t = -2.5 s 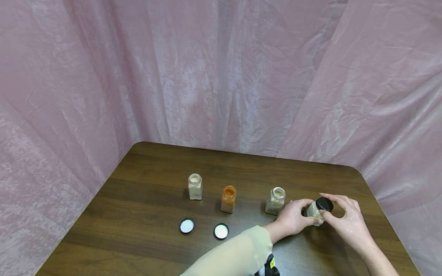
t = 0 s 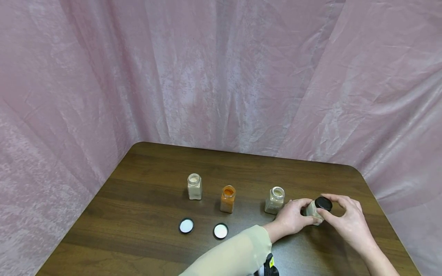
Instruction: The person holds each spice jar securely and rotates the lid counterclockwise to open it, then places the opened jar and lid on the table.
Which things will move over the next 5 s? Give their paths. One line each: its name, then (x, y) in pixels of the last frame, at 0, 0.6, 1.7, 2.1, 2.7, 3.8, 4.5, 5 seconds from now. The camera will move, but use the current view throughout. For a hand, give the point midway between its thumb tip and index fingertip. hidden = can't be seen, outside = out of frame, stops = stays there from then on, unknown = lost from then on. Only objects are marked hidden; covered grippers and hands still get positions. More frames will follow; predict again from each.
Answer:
right hand: (316, 201) (317, 200) (317, 199) (316, 203) (317, 203) (317, 200) (320, 195) (324, 195)

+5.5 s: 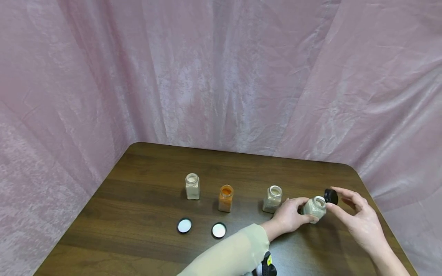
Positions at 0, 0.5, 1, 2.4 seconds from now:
black spice jar lid: (331, 197) (337, 203) (340, 214) (319, 239)
right hand: (326, 195) (334, 200) (335, 212) (314, 237)

